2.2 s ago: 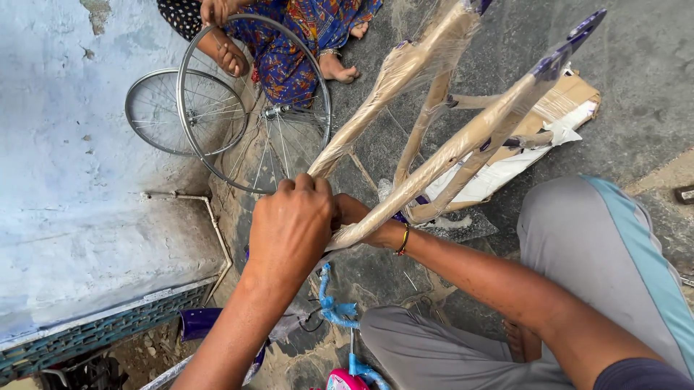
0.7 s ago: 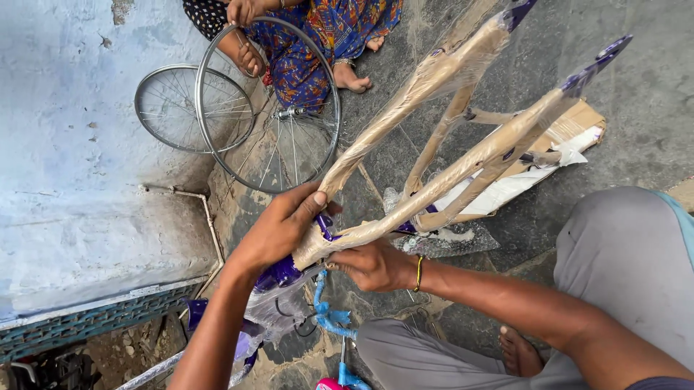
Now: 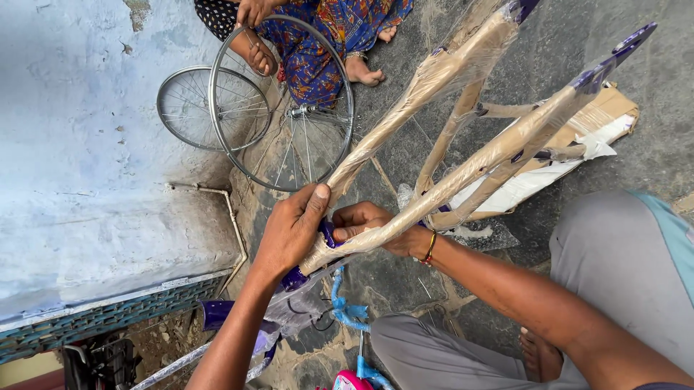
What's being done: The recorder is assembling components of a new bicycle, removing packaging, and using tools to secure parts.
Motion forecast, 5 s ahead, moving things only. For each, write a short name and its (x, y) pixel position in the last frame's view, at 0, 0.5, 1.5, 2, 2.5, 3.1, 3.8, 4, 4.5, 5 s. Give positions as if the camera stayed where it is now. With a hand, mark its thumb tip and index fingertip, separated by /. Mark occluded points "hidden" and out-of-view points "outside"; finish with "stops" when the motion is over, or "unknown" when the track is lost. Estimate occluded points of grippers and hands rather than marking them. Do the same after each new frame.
purple bicycle frame wrapped in cardboard: (380, 235) (380, 243) (386, 250) (387, 241) (383, 231) (375, 226) (401, 174) (400, 177) (375, 201) (355, 221)
scrap of cardboard wrapping: hidden hidden hidden hidden hidden hidden hidden (378, 210) (333, 281) outside
left hand: (323, 187)/(324, 208) (331, 184)/(330, 192) (311, 272)/(294, 206) (324, 271)/(325, 228) (328, 255)/(309, 231) (335, 246)/(284, 237) (347, 260)/(356, 230) (341, 250)/(340, 222) (320, 305)/(324, 300) (374, 378)/outside
right hand: (338, 233)/(335, 238) (338, 250)/(327, 247) (340, 256)/(337, 252) (345, 253)/(333, 245) (334, 250)/(321, 237) (363, 248)/(356, 235) (426, 247)/(428, 234) (435, 247)/(434, 236) (436, 258)/(437, 245) (436, 239)/(435, 227)

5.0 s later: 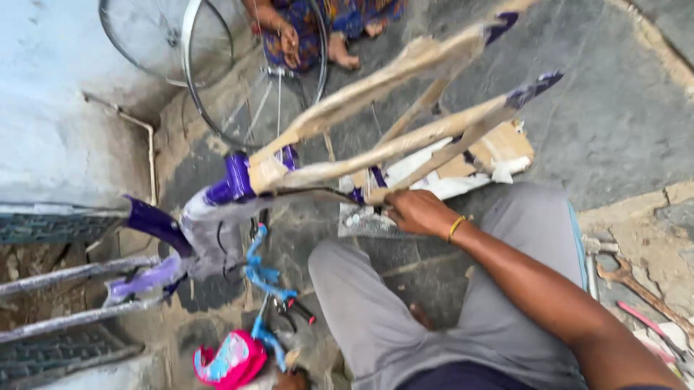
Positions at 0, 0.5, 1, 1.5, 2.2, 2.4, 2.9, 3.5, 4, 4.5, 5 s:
purple bicycle frame wrapped in cardboard: (320, 171) (338, 158) (334, 168) (334, 169) (444, 169) stops
scrap of cardboard wrapping: (293, 359) hidden hidden hidden (331, 339) (331, 339) (331, 339) hidden hidden hidden hidden
left hand: (281, 337)/(270, 350) (296, 178)/(276, 184) (269, 276)/(247, 276) (308, 223)/(277, 219) (372, 368)/(368, 365) (372, 352)/(370, 349) (332, 327)/(330, 322) (411, 228)/(411, 221) (411, 229)/(407, 222) unknown
right hand: (389, 204)/(390, 195) (375, 221)/(382, 213) (377, 224)/(382, 215) (375, 228)/(378, 219) (426, 244)/(430, 233) (425, 239)/(428, 228) (417, 251)/(419, 238) (598, 384)/outside (639, 374)/(640, 374) outside outside

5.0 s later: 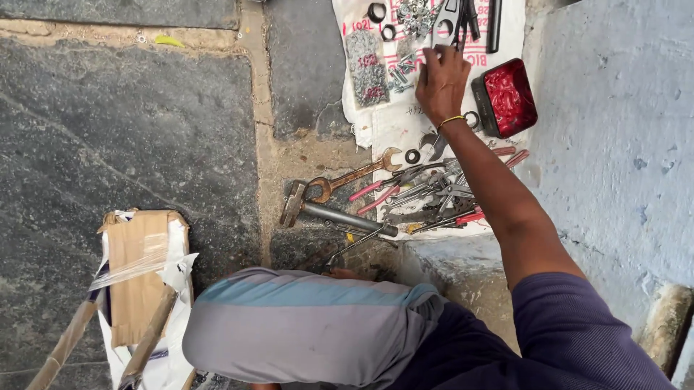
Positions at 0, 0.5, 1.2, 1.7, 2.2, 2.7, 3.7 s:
left hand: (237, 255)/(230, 250) (249, 349)/(247, 346) (266, 331)/(261, 324) (274, 348)/(263, 341) (269, 332)/(254, 326) (237, 336)/(224, 327) (205, 176)/(180, 162)
right hand: (427, 67)/(428, 51) (378, 119)/(374, 109) (353, 140)/(357, 130) (381, 81)/(375, 73) (388, 75)/(389, 74) (383, 81)/(382, 74) (257, 95)/(260, 80)

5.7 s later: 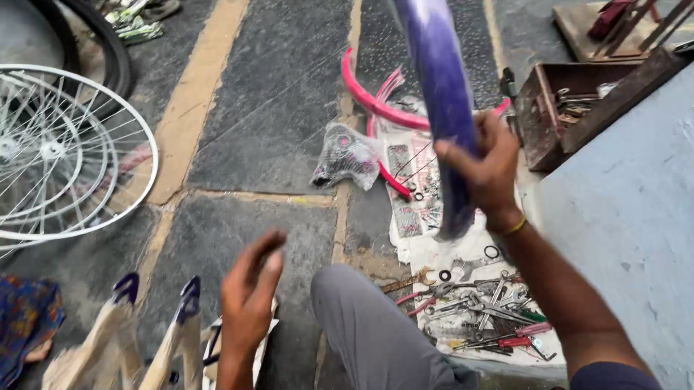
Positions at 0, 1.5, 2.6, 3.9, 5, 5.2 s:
purple mudguard in plastic wrap: (442, 92) (290, 312) (337, 268) (374, 255) (374, 257) (355, 260)
left hand: (277, 262)/(269, 236) (329, 340)/(321, 335) (374, 339)/(355, 335) (338, 344)/(320, 350) (344, 343)/(328, 343) (346, 329)/(331, 329)
right hand: (439, 145)/(454, 129) (341, 344)/(331, 316) (375, 325)/(367, 320) (537, 314)/(531, 307) (489, 306)/(486, 300) (484, 305)/(485, 304)

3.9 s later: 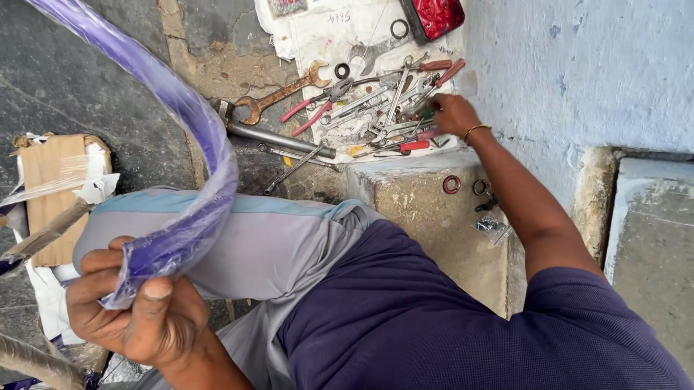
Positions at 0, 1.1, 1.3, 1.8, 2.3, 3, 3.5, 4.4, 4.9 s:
purple mudguard in plastic wrap: (186, 105) (188, 108) (148, 119) (39, 124) (46, 139) (66, 136) (76, 125) (118, 162) outside
long metal nail: hidden hidden hidden (277, 221) (205, 219) (209, 221) (199, 224) outside outside
small bolt with washer: hidden hidden hidden hidden hidden hidden hidden (169, 97) (201, 90)
left hand: (161, 276)/(133, 289) (175, 266)/(148, 269) (172, 246)/(145, 250) (154, 231)/(116, 216) (178, 231)/(140, 218) (183, 221)/(148, 208) (189, 226)/(160, 215) (36, 350)/outside outside
right hand: (433, 119)/(428, 112) (386, 118)/(383, 111) (380, 116)/(381, 115) (292, 221)/(273, 207) (240, 276)/(214, 268) (235, 280)/(228, 271) (196, 282)/(200, 258) (202, 123)/(198, 112) (203, 90)/(201, 84)

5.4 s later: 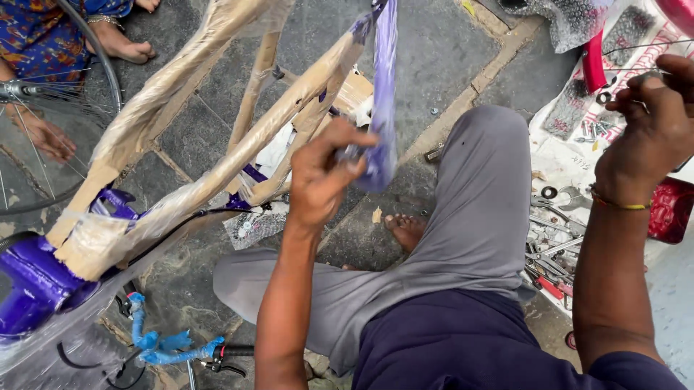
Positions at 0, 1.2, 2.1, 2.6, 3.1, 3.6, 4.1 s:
purple mudguard in plastic wrap: (384, 81) (384, 281) stops
small bolt with washer: hidden (343, 248) (337, 254) (342, 261) (334, 259) (330, 267) (329, 266)
left hand: (361, 164)/(367, 142) (336, 245)/(341, 235) (340, 258)/(339, 257) (343, 261)/(340, 261) (331, 260)/(330, 257) (316, 264)/(321, 264) (316, 263)/(324, 257)
right hand: (645, 91)/(648, 73) (348, 251)/(341, 238) (346, 258)/(342, 253) (347, 258)/(342, 255) (338, 254)/(335, 253) (335, 265)/(332, 264) (332, 262)/(329, 263)

